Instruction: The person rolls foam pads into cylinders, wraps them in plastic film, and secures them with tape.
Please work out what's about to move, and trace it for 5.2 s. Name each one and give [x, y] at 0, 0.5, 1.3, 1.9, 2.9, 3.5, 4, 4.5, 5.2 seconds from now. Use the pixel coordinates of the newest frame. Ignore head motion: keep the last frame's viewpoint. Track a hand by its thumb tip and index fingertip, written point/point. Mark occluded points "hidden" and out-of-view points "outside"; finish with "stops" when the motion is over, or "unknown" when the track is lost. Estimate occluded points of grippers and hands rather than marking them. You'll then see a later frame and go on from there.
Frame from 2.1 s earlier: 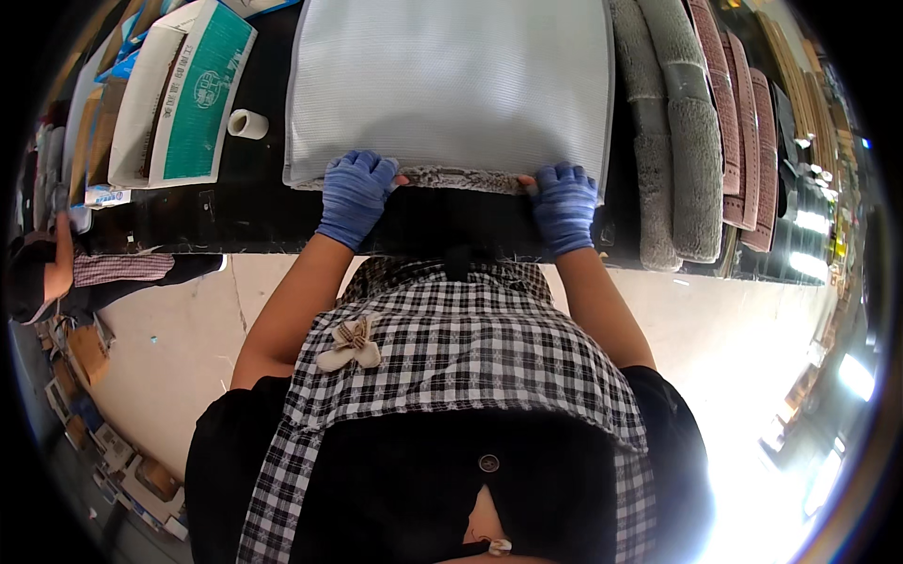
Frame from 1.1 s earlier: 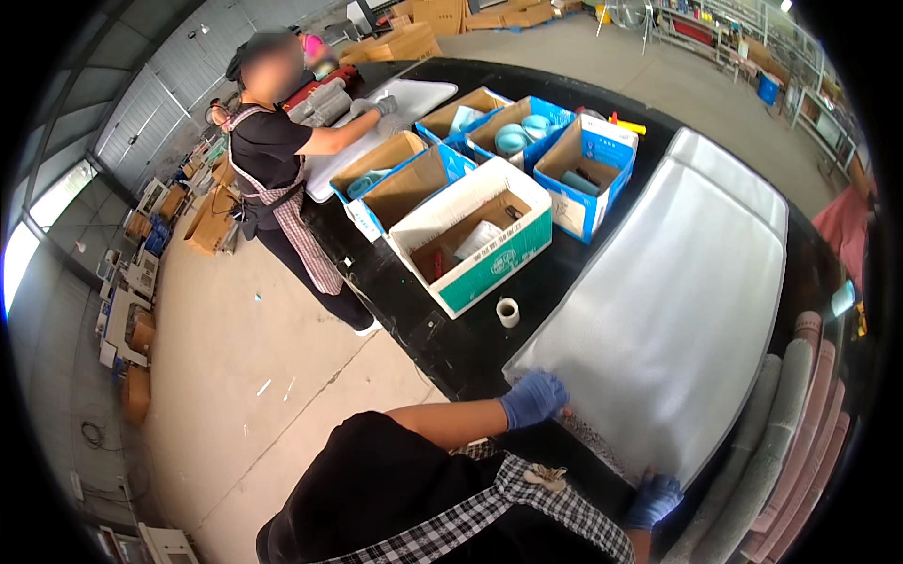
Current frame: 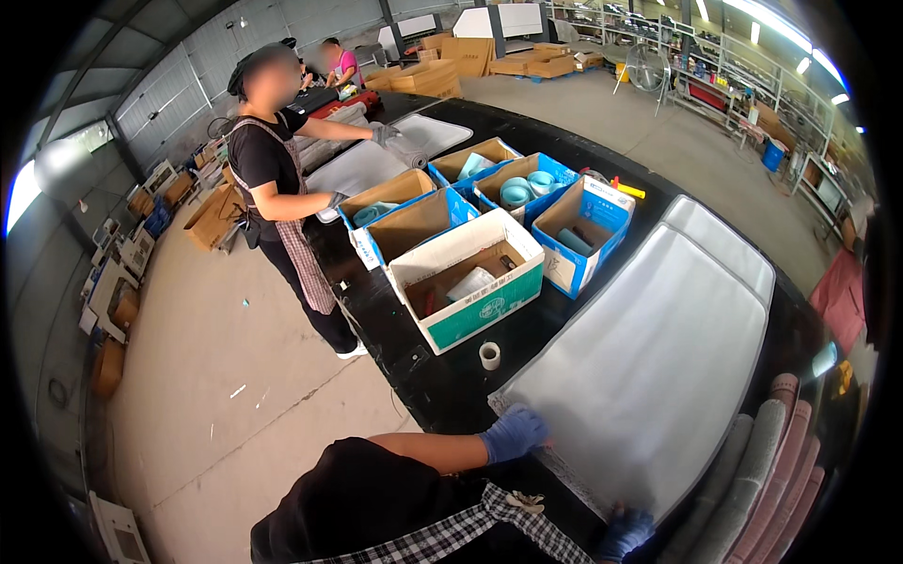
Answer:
gray plush mat with white backing: [656, 352] [642, 373] [655, 387] [634, 409] [652, 401] [623, 417] [639, 416] [644, 409] [597, 450]
left hand: [539, 446]/[538, 438] [527, 430]/[528, 425] [541, 424]/[545, 409] [533, 438]/[531, 414] [577, 450]/[585, 433] [541, 482]/[543, 470] [578, 462]/[591, 447] [596, 447]/[607, 419] [563, 493]/[579, 469]
right hand: [613, 510]/[624, 517] [604, 508]/[623, 505] [612, 498]/[638, 495] [597, 510]/[618, 517] [626, 463]/[637, 470] [561, 522]/[586, 514] [590, 486]/[611, 486] [613, 458]/[633, 452] [583, 497]/[612, 480]

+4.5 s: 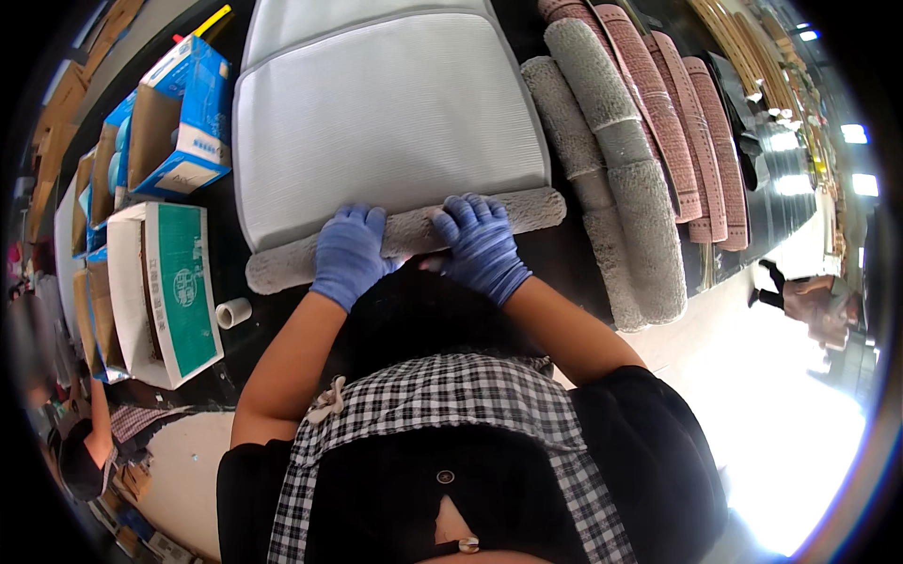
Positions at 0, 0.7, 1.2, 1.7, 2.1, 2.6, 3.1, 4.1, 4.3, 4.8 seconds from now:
gray plush mat with white backing: [398, 169] [405, 251] [402, 211] [413, 293] [406, 277] [398, 289] [395, 298] [402, 308] [402, 302] [403, 290]
small roll of clear plastic film: [234, 312] [234, 312] [234, 312] [234, 312] [234, 312] [234, 312] [233, 311] [391, 297] [395, 358] [380, 361]
left hand: [401, 251]/[377, 217] [432, 315]/[414, 281] [402, 266]/[384, 224] [419, 339]/[410, 295] [401, 297]/[396, 258] [389, 305]/[383, 282] [244, 309]/[236, 309] [399, 303]/[410, 295] [405, 363]/[414, 346] [414, 307]/[395, 274]
right hand: [427, 243]/[438, 214] [451, 299]/[455, 254] [417, 219]/[429, 186] [465, 319]/[450, 293] [450, 287]/[454, 233] [452, 318]/[449, 262] [441, 326]/[432, 261] [412, 250]/[411, 244] [407, 273]/[408, 262] [414, 260]/[416, 230]

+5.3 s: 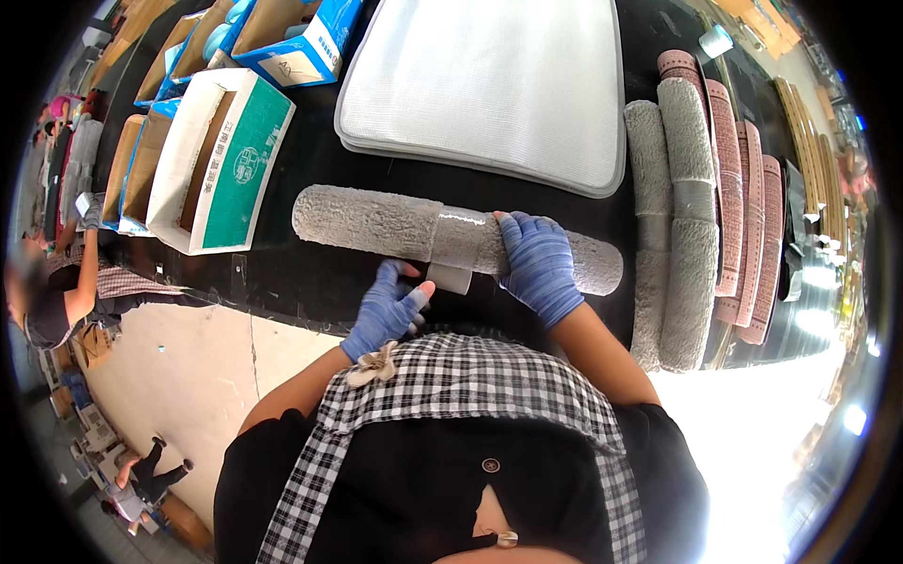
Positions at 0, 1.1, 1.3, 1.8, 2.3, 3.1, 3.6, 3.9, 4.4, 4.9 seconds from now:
gray plush mat with white backing: [459, 238] [450, 226] [437, 262] [433, 256] [410, 264] [437, 261] [439, 272] [430, 254] [446, 268] [439, 247]
small roll of clear plastic film: [449, 278] [439, 259] [419, 299] [427, 295] [434, 301] [473, 261] [462, 273] [475, 257] [486, 262] [485, 255]
left hand: [430, 280]/[418, 275] [453, 268]/[463, 280] [440, 313]/[450, 300] [448, 311]/[454, 295] [453, 317]/[467, 304] [494, 258]/[499, 247] [481, 275]/[488, 264] [493, 255]/[500, 254] [492, 268]/[500, 261] [500, 256]/[504, 252]
right hand: [505, 253]/[502, 213] [480, 249]/[488, 192] [466, 293]/[467, 231] [458, 284]/[467, 239] [474, 278]/[478, 229] [507, 242]/[515, 199] [510, 242]/[524, 200] [483, 258]/[508, 193] [484, 254]/[504, 207] [477, 242]/[508, 181]

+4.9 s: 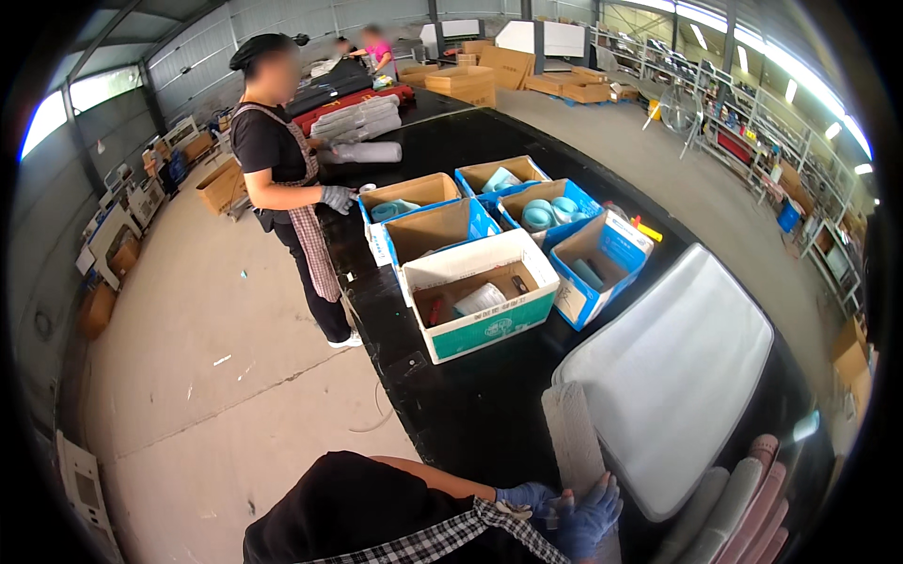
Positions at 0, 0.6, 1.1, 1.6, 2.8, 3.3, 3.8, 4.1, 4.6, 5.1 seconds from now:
gray plush mat with white backing: [586, 486] [589, 478] [732, 545] [730, 563] stops
small roll of clear plastic film: [559, 508] [562, 481] [525, 427] [490, 375] stops
gray plush mat with white backing: [670, 374] [670, 374] [670, 374] [669, 374] [645, 425] [624, 432] [619, 434] [626, 429] [626, 425] [631, 418]
left hand: [561, 515]/[563, 515] [560, 495]/[559, 481] [501, 388]/[503, 368] [590, 436]/[597, 428] [543, 495]/[550, 482] [532, 508]/[550, 504] [537, 501]/[545, 495] [530, 478]/[535, 471] [529, 462]/[523, 445] [537, 460]/[530, 444]
right hand: [561, 497]/[611, 475] [571, 494]/[607, 471] outside/[746, 558] [717, 555]/[727, 560] [572, 534]/[589, 537] [557, 529]/[567, 531] [553, 523]/[568, 519] [574, 530]/[587, 536] [588, 527]/[602, 535] [590, 529]/[604, 538]

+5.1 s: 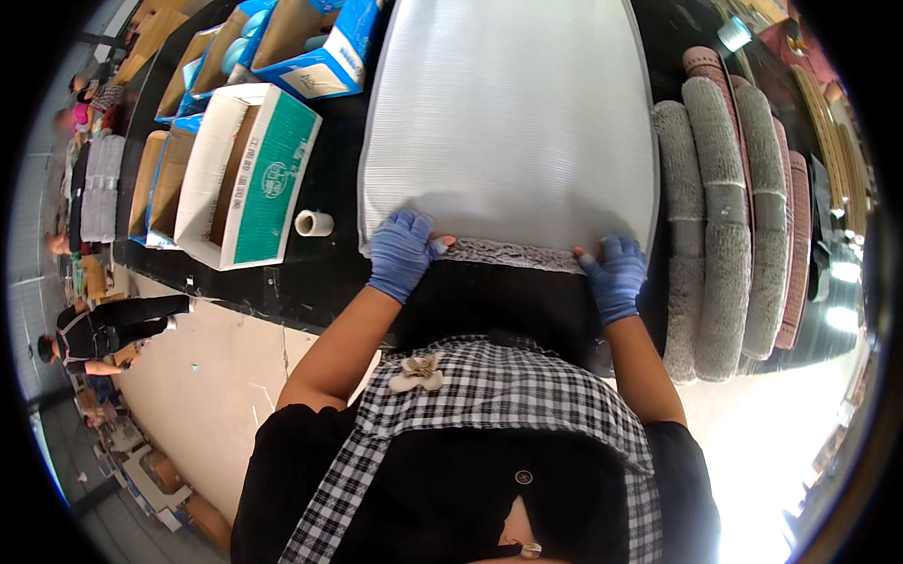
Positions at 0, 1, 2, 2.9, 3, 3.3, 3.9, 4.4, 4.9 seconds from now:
gray plush mat with white backing: [511, 113] [518, 114] [518, 117] [511, 141] [512, 141] [515, 128] [552, 113] [540, 121] [560, 166]
left hand: [451, 238]/[426, 231] [435, 221]/[428, 213] [440, 245]/[427, 243] [434, 290]/[428, 269] [434, 289]/[428, 268] [436, 220]/[416, 211] [446, 230]/[439, 215] [458, 254]/[461, 240] [473, 259]/[459, 238]
right hand: [578, 253]/[602, 252] [574, 241]/[593, 234] [565, 268]/[588, 262] [556, 298]/[583, 287] [555, 300]/[583, 287] [565, 253]/[593, 245] [547, 256]/[571, 240] [548, 242]/[572, 249] [521, 271]/[538, 259]

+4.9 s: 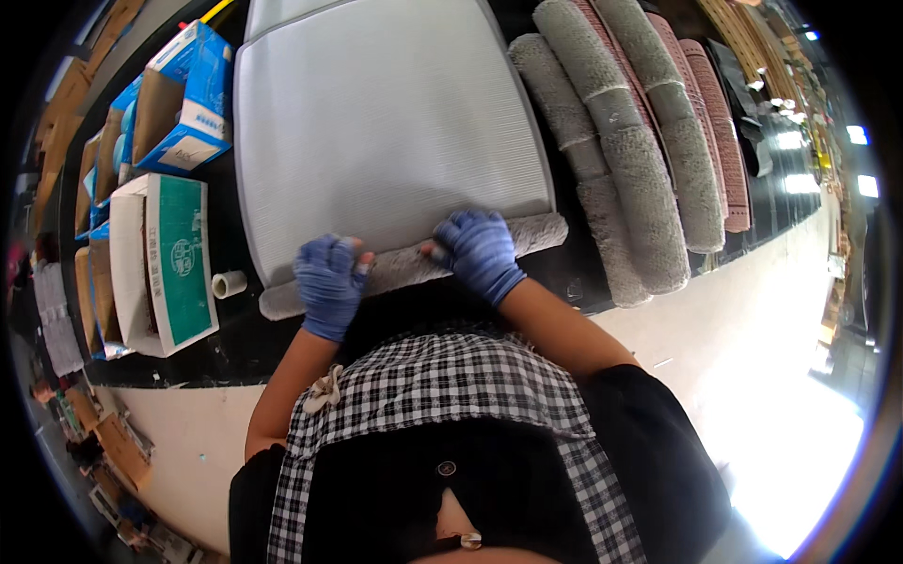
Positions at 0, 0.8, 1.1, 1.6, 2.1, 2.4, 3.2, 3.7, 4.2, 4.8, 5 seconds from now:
gray plush mat with white backing: [388, 148] [361, 131] [385, 186] [387, 169] [384, 151] [393, 172] [389, 221] [377, 178] [404, 278] [386, 232] [384, 266]
left hand: [375, 263]/[355, 249] [384, 253]/[377, 231] [414, 325]/[401, 296] [405, 295]/[382, 257] [389, 267]/[374, 231] [392, 277]/[375, 237] [409, 302]/[390, 254] [406, 201]/[376, 153] [408, 314]/[403, 268] [398, 263]/[383, 215] [267, 270]/[247, 258]
right hand: [428, 257]/[442, 239] [417, 233]/[442, 215] [440, 312]/[452, 282] [421, 260]/[445, 248] [416, 226]/[433, 213] [423, 262]/[431, 237] [453, 274]/[443, 246] [414, 226]/[412, 178] [443, 308]/[445, 258] [421, 258]/[415, 205] [431, 283]/[424, 238]

